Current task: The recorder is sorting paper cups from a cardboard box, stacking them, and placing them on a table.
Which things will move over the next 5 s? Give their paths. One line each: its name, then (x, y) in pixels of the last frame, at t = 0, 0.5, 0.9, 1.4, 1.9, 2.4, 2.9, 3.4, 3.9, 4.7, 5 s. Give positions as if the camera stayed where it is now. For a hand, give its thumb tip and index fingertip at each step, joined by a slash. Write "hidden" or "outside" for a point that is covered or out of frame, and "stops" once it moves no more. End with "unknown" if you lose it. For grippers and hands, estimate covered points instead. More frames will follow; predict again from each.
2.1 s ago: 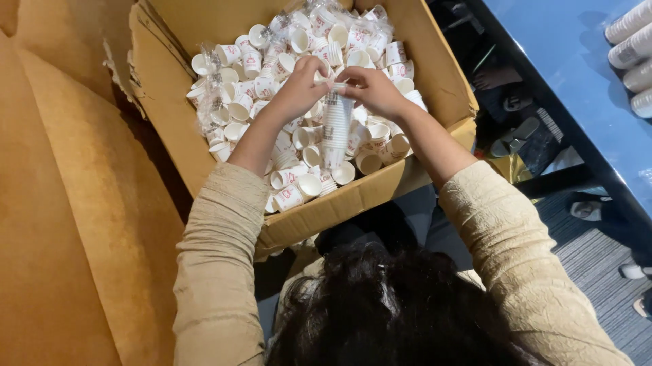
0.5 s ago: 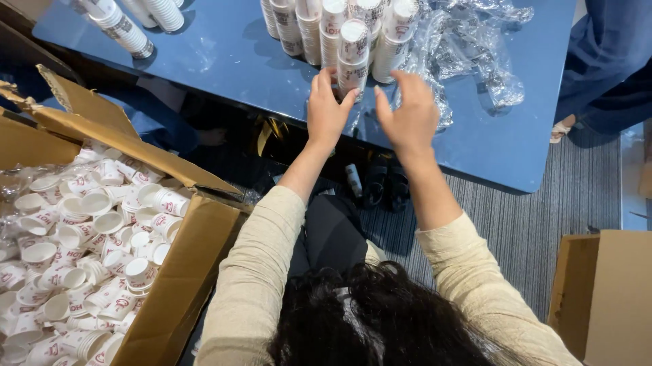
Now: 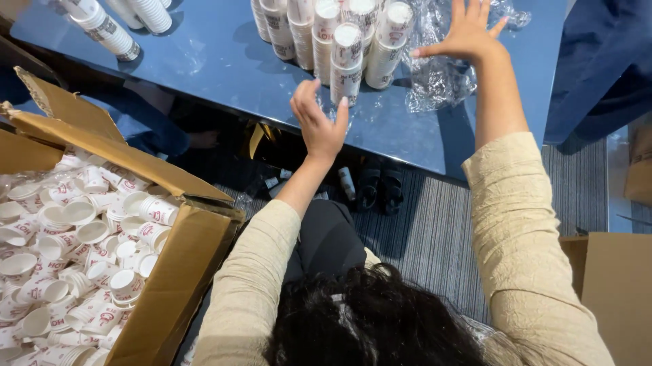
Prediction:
bunch of clear plastic sleeves: (446, 66) (463, 64) (439, 68) (324, 146) (150, 265) outside outside outside stops
stack of white paper cups: hidden hidden hidden hidden hidden hidden hidden hidden (43, 242) (61, 229) (61, 248)
white paper cup with red print: hidden hidden hidden hidden hidden hidden hidden (51, 299) (47, 282) hidden hidden
left hand: (352, 105)/(325, 84) (442, 134)/(446, 96) (427, 138)/(433, 105) (135, 269)/(124, 253) outside outside outside (103, 301)/(82, 294) (29, 293)/(19, 289) (57, 319)/(63, 288) (56, 304)/(56, 298)
right hand: (416, 57)/outside (442, 25)/outside (428, 67)/(426, 37) unknown

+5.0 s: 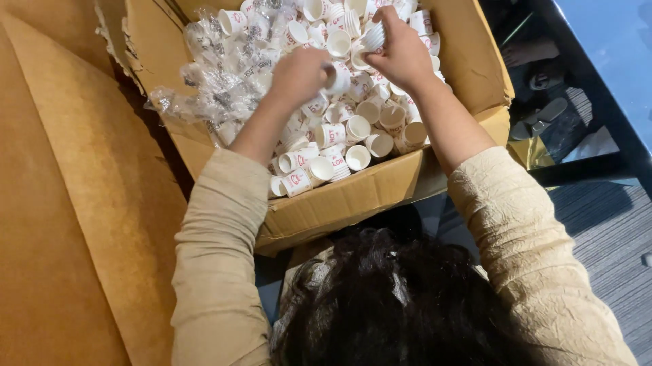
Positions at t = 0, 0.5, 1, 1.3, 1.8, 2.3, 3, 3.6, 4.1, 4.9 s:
stack of white paper cups: (372, 39) (346, 70) (387, 18) (406, 29) (403, 0) (381, 11) (361, 16) (371, 22) (329, 69) (328, 83)
white paper cup with red print: (337, 77) (333, 63) hidden hidden hidden hidden hidden hidden hidden hidden
white paper cup with red print: hidden hidden hidden hidden (354, 88) (352, 92) (347, 72) (344, 76) (321, 52) hidden
left hand: (322, 78)/(321, 75) (326, 70)/(324, 81) (339, 21)/(341, 28) (341, 34)/(356, 31) (339, 74)/(346, 62) (354, 86)/(344, 62) (334, 67)/(321, 19) (329, 73)/(338, 28) (304, 44)/(314, 37) (339, 79)/(318, 52)
right hand: (365, 59)/(377, 20) (353, 102)/(334, 28) (368, 41)/outside (392, 37)/(420, 7) (389, 7)/outside (368, 19)/outside (353, 38)/(375, 9) (351, 46)/(383, 3) (342, 106)/(325, 34) (346, 102)/(342, 60)

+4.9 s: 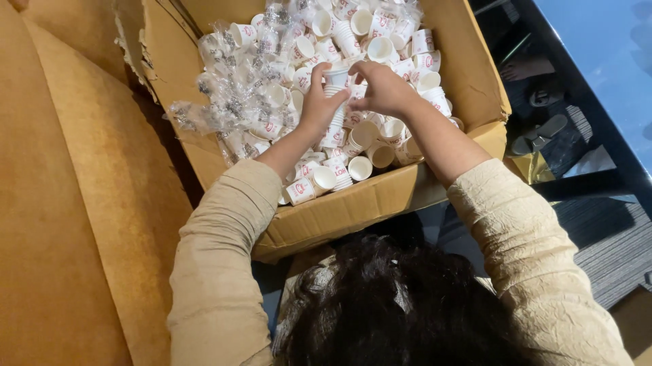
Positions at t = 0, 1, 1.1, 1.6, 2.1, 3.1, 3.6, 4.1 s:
stack of white paper cups: (335, 94) (334, 85) (335, 84) (343, 93) (342, 79) (340, 88) (320, 95) (325, 95)
white paper cup with red print: hidden (356, 134) (353, 110) hidden hidden hidden hidden hidden
left hand: (346, 90)/(327, 63) (340, 103)/(332, 58) (340, 102)/(331, 57) (346, 109)/(339, 53) (353, 90)/(339, 59) (356, 88)/(339, 55) (331, 75)/(317, 61) (342, 97)/(328, 58)
right hand: (352, 112)/(350, 72) (367, 149)/(354, 128) (364, 131)/(362, 108) (363, 98)/(345, 64) (374, 73)/(358, 48) (363, 56)/(360, 39) (378, 87)/(387, 65) (406, 108)/(415, 89)

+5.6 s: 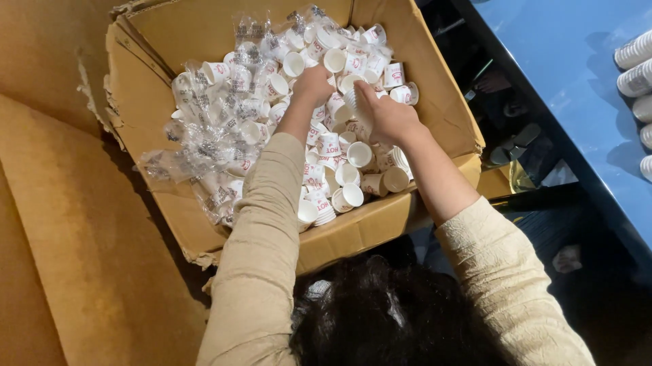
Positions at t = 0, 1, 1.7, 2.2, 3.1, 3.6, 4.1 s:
stack of white paper cups: (361, 107) (309, 110) (314, 98) (324, 95) (321, 107) (312, 114) (318, 101)
left hand: (328, 82)/(324, 69) (288, 87)/(285, 73) (327, 108)/(293, 63) (318, 121)/(323, 69) (317, 135)/(327, 73) (300, 103)/(319, 69) (305, 95)/(307, 57)
right hand: (375, 142)/(358, 80) (328, 153)/(316, 78) (320, 146)/(325, 58) (359, 74)/(355, 60) (353, 66)/(353, 75) (345, 77)/(339, 71) (317, 139)/(338, 49)

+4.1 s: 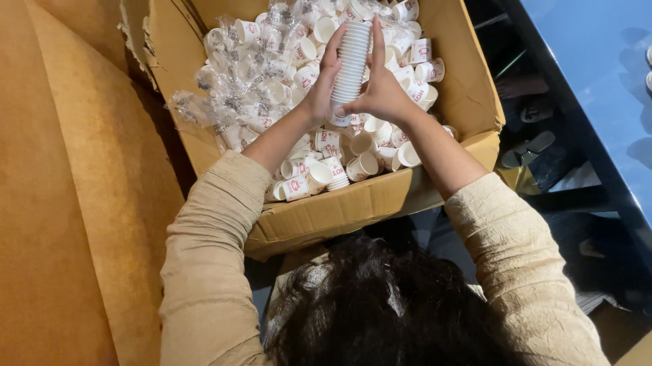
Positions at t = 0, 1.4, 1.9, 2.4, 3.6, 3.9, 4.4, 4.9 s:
stack of white paper cups: (350, 71) (359, 73) (365, 78) (358, 83) (346, 78) (352, 77) (378, 52) (382, 46)
left hand: (339, 63)/(345, 24) (356, 99)/(364, 40) (359, 105)/(372, 46) (346, 109)/(369, 55) (337, 68)/(352, 36) (349, 75)/(346, 40) (335, 86)/(334, 62) (304, 78)/(300, 56)
right hand: (343, 110)/(378, 18) (393, 102)/(396, 88) (393, 106)/(395, 86) (410, 46)/(412, 40) (359, 74)/(369, 26) (344, 116)/(372, 26) (360, 86)/(402, 8) (363, 77)/(416, 6)

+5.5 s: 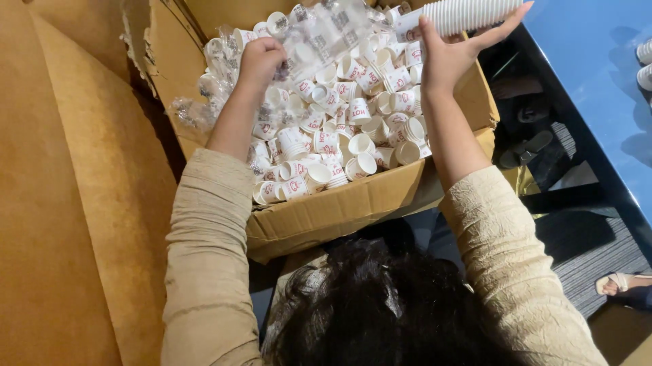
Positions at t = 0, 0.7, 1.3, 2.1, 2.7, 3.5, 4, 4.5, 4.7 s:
stack of white paper cups: (461, 14) (435, 17) (427, 23) (382, 44) (350, 54) (338, 100) (336, 139) (358, 71) (361, 68)
clear printed plastic sleeve: (324, 39) (341, 55) (341, 62) (349, 83) (346, 56) (338, 96) (336, 137) (358, 71) (361, 68)
left hand: (285, 54)/(286, 58) (298, 65)/(299, 69) (302, 74)/(305, 77) (362, 108)/(358, 70) (340, 67)/(336, 27) (350, 65)/(345, 34) (348, 86)/(348, 81) (363, 96)/(364, 47) (361, 94)/(361, 44)
right hand: (425, 19)/(528, 12) (398, 32)/(497, 10) (408, 33)/(484, 11) (359, 77)/(438, 8) (360, 70)/(370, 51) (351, 90)/(354, 80) (359, 156)/(321, 131) (376, 57)/(371, 62) (383, 52)/(379, 50)

